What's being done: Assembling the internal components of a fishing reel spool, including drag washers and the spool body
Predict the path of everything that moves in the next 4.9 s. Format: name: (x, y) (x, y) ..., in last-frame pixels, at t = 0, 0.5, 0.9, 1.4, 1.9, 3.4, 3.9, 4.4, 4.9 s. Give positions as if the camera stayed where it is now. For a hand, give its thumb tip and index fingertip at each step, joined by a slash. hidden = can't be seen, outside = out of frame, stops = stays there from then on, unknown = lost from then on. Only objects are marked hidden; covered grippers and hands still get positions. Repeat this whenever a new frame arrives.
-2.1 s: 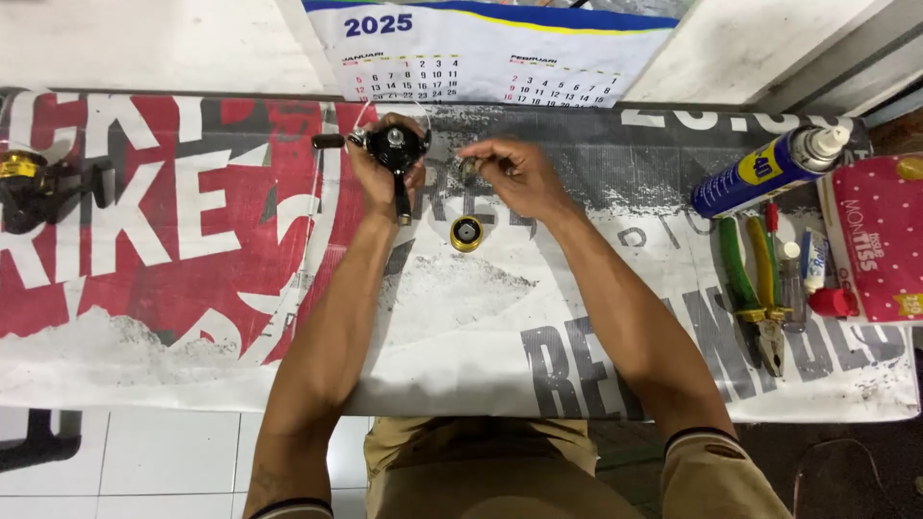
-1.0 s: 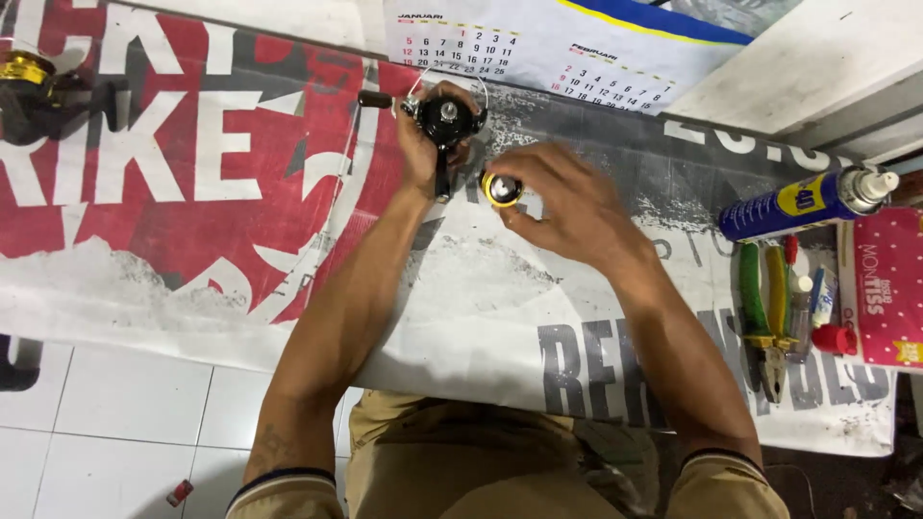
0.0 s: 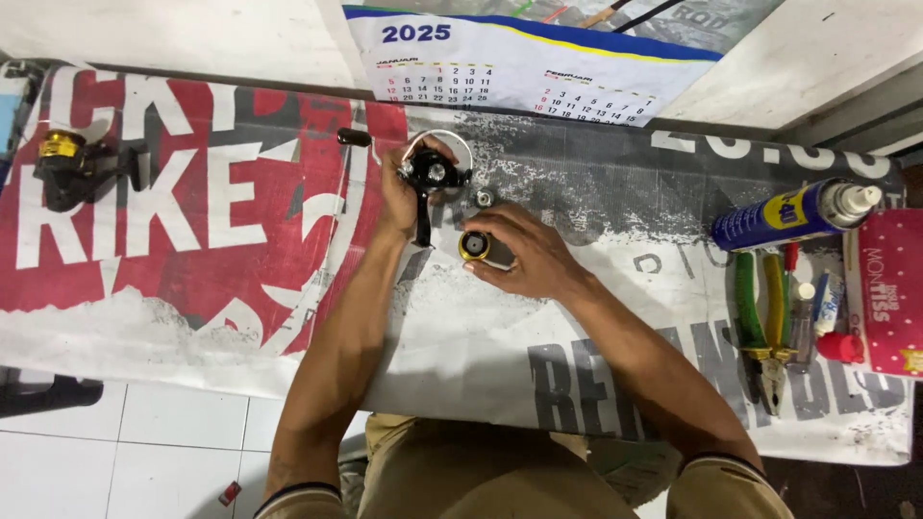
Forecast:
black spinning reel body: (428, 172) (428, 184) (416, 197) stops
left hand: (401, 141)/(445, 149) (418, 160)/(430, 177) (413, 169)/(410, 191) (423, 154)/(407, 177) (417, 166)/(379, 171) (482, 229)/(504, 254) (460, 224)/(491, 232) (472, 238)/(473, 274) (460, 232)/(489, 232)
right hand: (471, 260)/(464, 225) (465, 262)/(466, 228) (464, 254)/(473, 191) (459, 270)/(469, 190) (466, 263)/(460, 230) (483, 274)/(492, 253) (479, 277)/(488, 252) (471, 278)/(481, 261) (474, 267)/(477, 254)

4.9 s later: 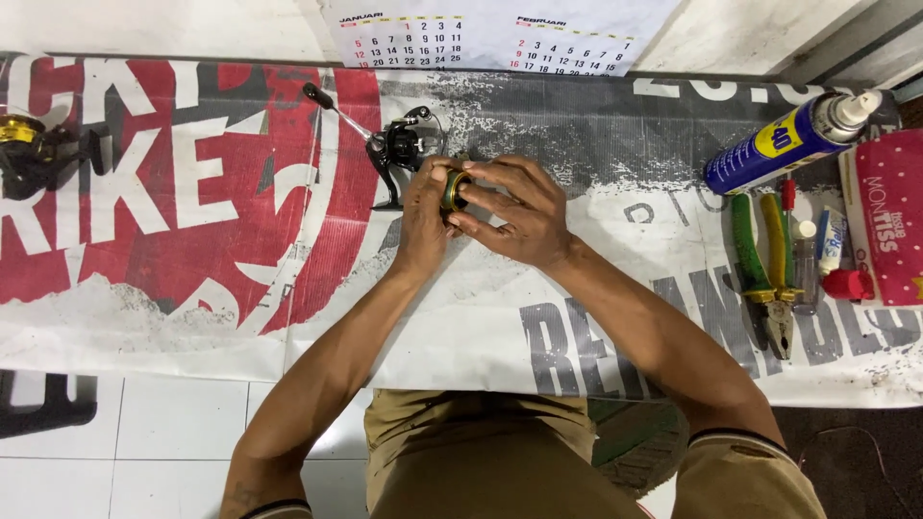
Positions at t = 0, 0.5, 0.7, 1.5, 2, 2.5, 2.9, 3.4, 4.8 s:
left hand: (439, 175)/(471, 176) (447, 173)/(477, 189) (447, 172)/(476, 190) (437, 157)/(465, 190) (437, 155)/(459, 206) (446, 161)/(474, 218) (457, 170)/(469, 205) (453, 175)/(472, 206) (427, 169)/(461, 187)
right hand: (456, 209)/(457, 193) (467, 210)/(476, 195) (466, 209)/(478, 193) (458, 202)/(467, 182) (454, 213)/(457, 189) (450, 224)/(452, 206) (454, 220)/(456, 209) (456, 216)/(465, 207) (476, 200)/(469, 194)

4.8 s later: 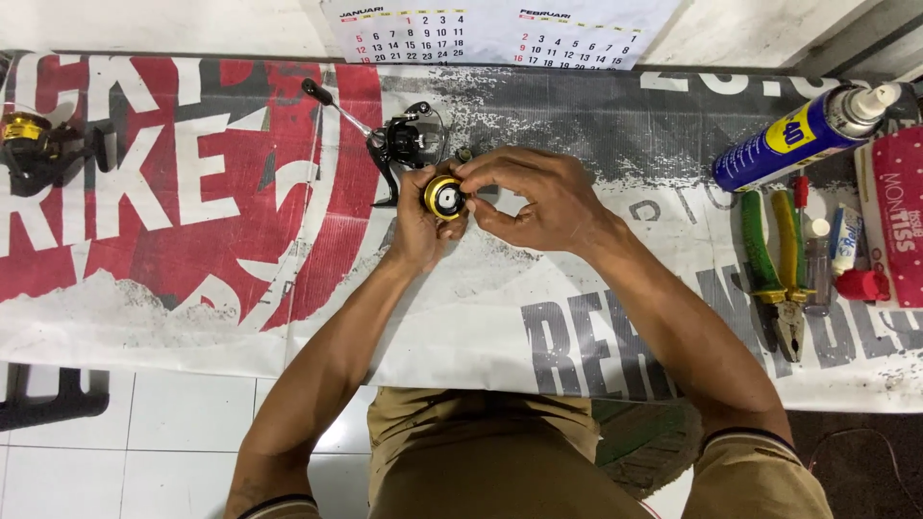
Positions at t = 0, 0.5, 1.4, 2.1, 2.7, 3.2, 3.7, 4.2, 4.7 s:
left hand: (426, 165)/(461, 183) (424, 162)/(460, 178) (449, 177)/(469, 181) (425, 169)/(456, 175) (435, 178)/(459, 181) (418, 169)/(459, 170) (430, 168)/(473, 171) (427, 170)/(470, 166) (440, 168)/(471, 173)
right hand: (474, 197)/(467, 191) (465, 199)/(451, 192) (466, 200)/(465, 194) (463, 194)/(460, 190) (463, 199)/(455, 195) (467, 191)/(463, 169) (474, 186)/(467, 172) (471, 193)/(456, 185) (469, 195)/(467, 184)

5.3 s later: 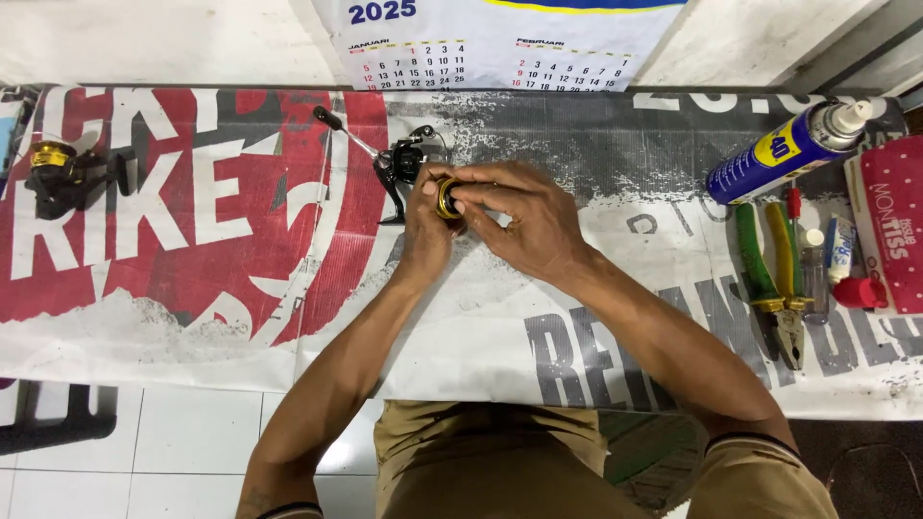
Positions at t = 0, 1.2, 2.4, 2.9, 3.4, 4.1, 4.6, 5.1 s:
left hand: (427, 181)/(462, 179) (450, 186)/(479, 196) (449, 206)/(465, 191) (421, 189)/(453, 187) (426, 191)/(448, 189) (431, 191)/(456, 189) (434, 187)/(456, 187) (433, 184)/(456, 187)
right hand: (465, 204)/(454, 196) (492, 239)/(476, 172) (490, 223)/(464, 178) (461, 218)/(442, 197) (453, 215)/(445, 201) (453, 210)/(454, 203) (457, 201)/(454, 196) (459, 206)/(461, 197)

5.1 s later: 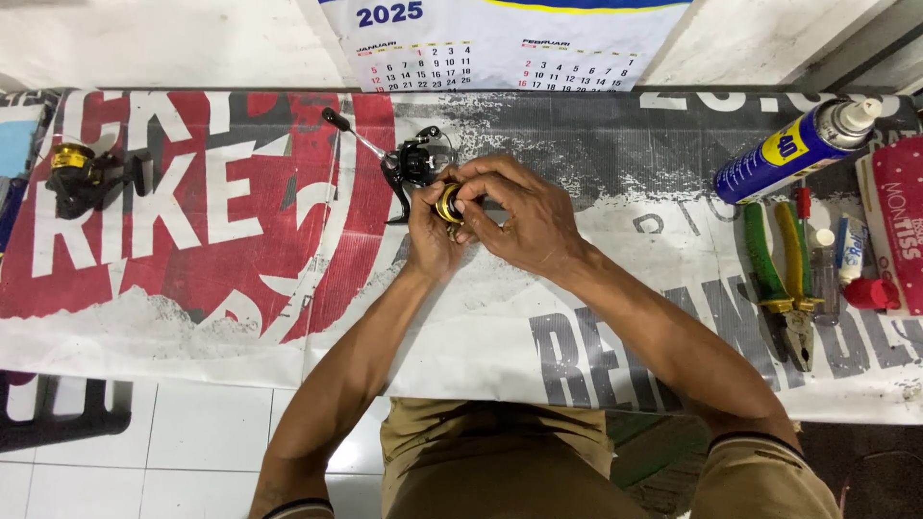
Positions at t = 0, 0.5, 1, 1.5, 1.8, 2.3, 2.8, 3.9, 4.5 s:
gold and black reel spool: (451, 203) (445, 202) (453, 204) (450, 206) (451, 202) (451, 202) (449, 198) (443, 210) (426, 210)
left hand: (438, 185)/(461, 187) (434, 183)/(459, 186) (442, 182)/(466, 189) (439, 175)/(466, 187) (437, 175)/(468, 186) (440, 174)/(466, 188) (438, 177)/(465, 184) (436, 184)/(458, 191) (395, 194)/(426, 192)
right hand: (462, 206)/(464, 197) (461, 205)/(455, 200) (468, 206)/(467, 201) (465, 208)/(463, 200) (463, 201)/(464, 193) (464, 199)/(466, 193) (466, 199)/(465, 192) (448, 227)/(447, 216) (438, 250)/(423, 215)

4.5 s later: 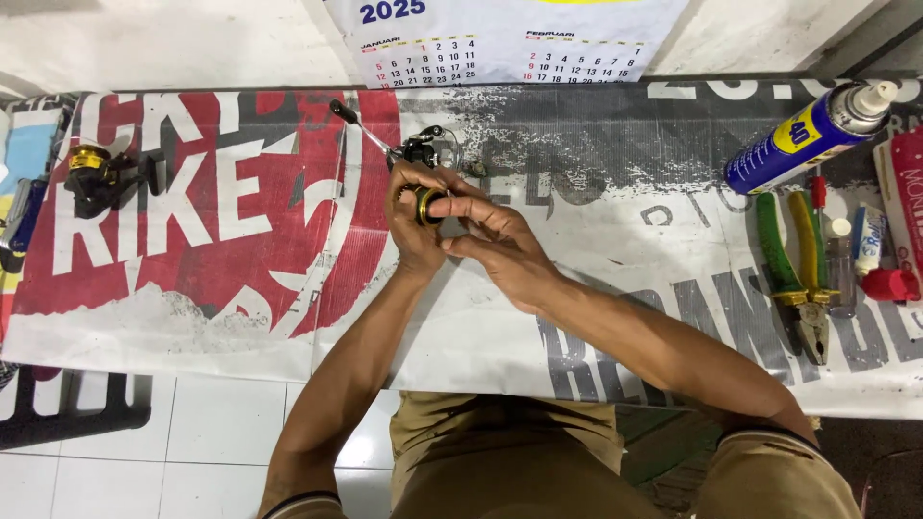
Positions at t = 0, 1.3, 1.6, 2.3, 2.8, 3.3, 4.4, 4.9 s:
left hand: (398, 191)/(430, 189) (427, 185)/(451, 194) (401, 168)/(432, 178) (416, 179)/(444, 179) (421, 179)/(444, 178) (411, 173)/(436, 176) (408, 170)/(435, 182) (408, 170)/(435, 185)
right hand: (442, 245)/(427, 211) (449, 231)/(447, 217) (444, 230)/(434, 201) (448, 227)/(437, 199) (452, 221)/(443, 197) (446, 218)/(438, 193) (439, 245)/(427, 211) (449, 225)/(449, 195)

